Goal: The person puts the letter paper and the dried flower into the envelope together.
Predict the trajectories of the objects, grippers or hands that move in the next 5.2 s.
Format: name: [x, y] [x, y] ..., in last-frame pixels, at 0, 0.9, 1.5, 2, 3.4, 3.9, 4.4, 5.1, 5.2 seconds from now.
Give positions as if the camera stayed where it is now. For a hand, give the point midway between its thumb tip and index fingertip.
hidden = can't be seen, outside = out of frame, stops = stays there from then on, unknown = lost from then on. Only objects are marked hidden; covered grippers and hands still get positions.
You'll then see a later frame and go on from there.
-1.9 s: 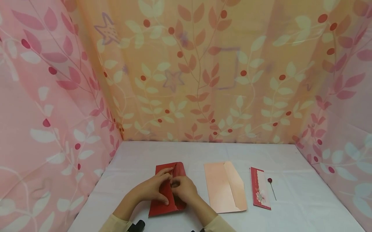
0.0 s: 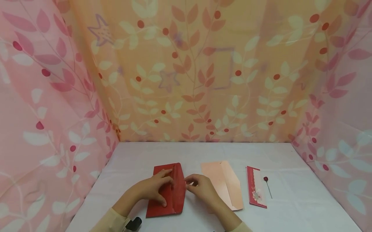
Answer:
left hand: [170, 197] [174, 185] [193, 188] [211, 190] [226, 197] [223, 193] stops
right hand: [185, 185] [203, 184] [220, 184] [229, 185] [235, 197] [235, 197] [235, 196] [241, 189] [243, 188]

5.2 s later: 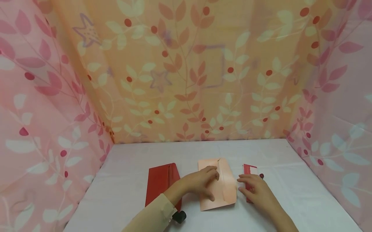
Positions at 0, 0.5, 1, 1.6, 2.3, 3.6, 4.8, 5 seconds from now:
red and white floral letter paper: [251, 171] [251, 171] [252, 182] [251, 183] [249, 182] [239, 173] [229, 178] [227, 180]
right hand: [238, 186] [251, 183] [257, 188] [256, 190] [254, 186] [246, 177] [236, 182] [235, 183]

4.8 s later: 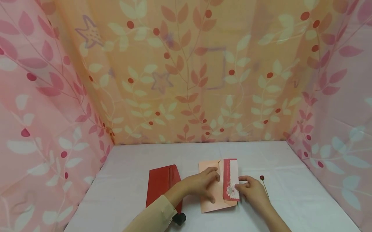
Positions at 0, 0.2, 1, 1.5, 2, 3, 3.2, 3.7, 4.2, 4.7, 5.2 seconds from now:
red and white floral letter paper: [231, 180] [229, 181] [226, 182] [225, 183] [223, 183] [222, 182] [221, 181] [221, 182] hidden hidden hidden
right hand: [236, 184] [235, 184] [229, 186] [227, 182] [225, 181] [220, 180] [219, 181] [218, 181] [218, 181] [218, 182] [229, 179]

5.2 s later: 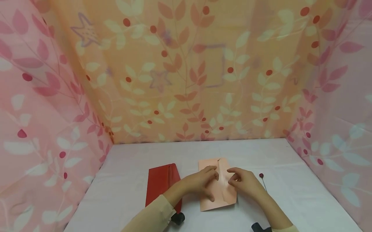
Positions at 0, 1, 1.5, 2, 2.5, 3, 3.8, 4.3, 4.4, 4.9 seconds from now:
dried red flower: [263, 181] [263, 181] [263, 181] [263, 181] [263, 181] [261, 181] [256, 176] [246, 174] [244, 173] [236, 171]
right hand: [228, 178] [261, 176] [265, 180] [265, 183] [263, 184] [264, 184] [257, 182] [247, 179] [245, 178] [238, 175]

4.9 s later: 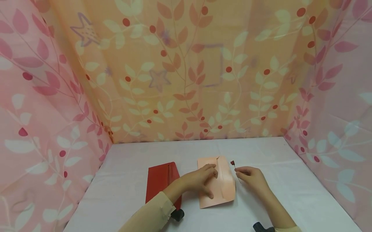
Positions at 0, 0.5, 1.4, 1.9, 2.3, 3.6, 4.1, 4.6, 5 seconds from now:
dried red flower: [235, 168] [229, 169] [220, 172] [217, 171] hidden hidden hidden hidden hidden
right hand: [236, 173] [230, 173] [221, 176] [217, 177] [215, 177] [214, 182] [212, 184] [213, 180] [214, 177]

